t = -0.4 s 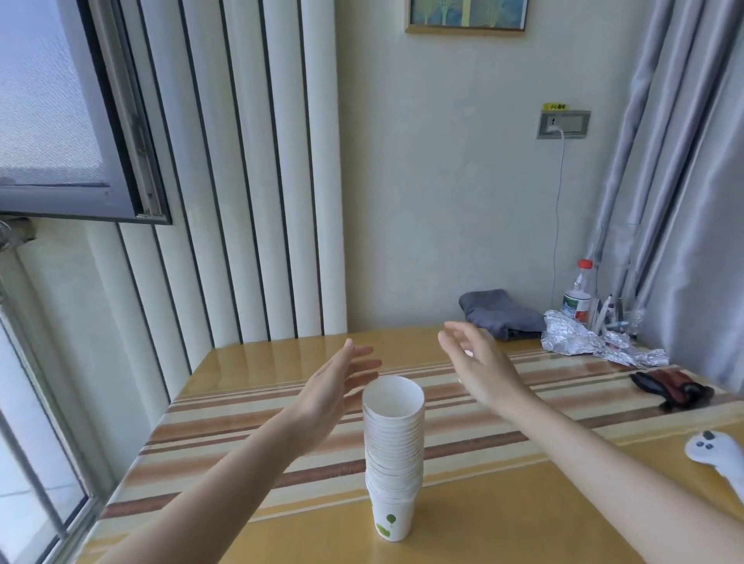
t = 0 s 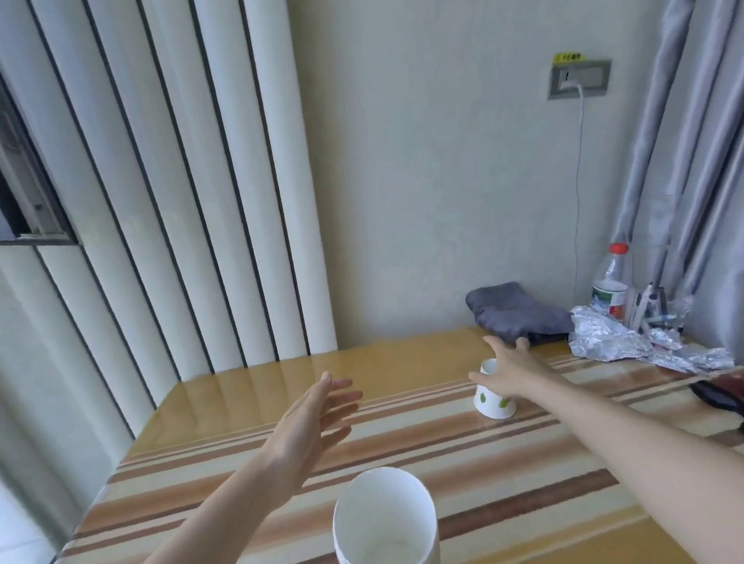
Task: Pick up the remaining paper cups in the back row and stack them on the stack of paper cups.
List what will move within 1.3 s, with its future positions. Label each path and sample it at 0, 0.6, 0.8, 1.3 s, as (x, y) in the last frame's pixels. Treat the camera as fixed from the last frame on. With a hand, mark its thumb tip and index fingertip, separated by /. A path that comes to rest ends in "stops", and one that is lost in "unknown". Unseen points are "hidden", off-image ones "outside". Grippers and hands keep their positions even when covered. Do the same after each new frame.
white paper cup with green leaf print: (494, 392) (438, 352) (394, 354) (383, 503)
left hand: (329, 375)/(356, 385) (351, 359)/(355, 356) (361, 322)/(379, 337) (353, 403)/(376, 389)
right hand: (468, 373)/(487, 336) (434, 346)/(444, 354) (395, 354)/(415, 342) (339, 563)/(375, 429)

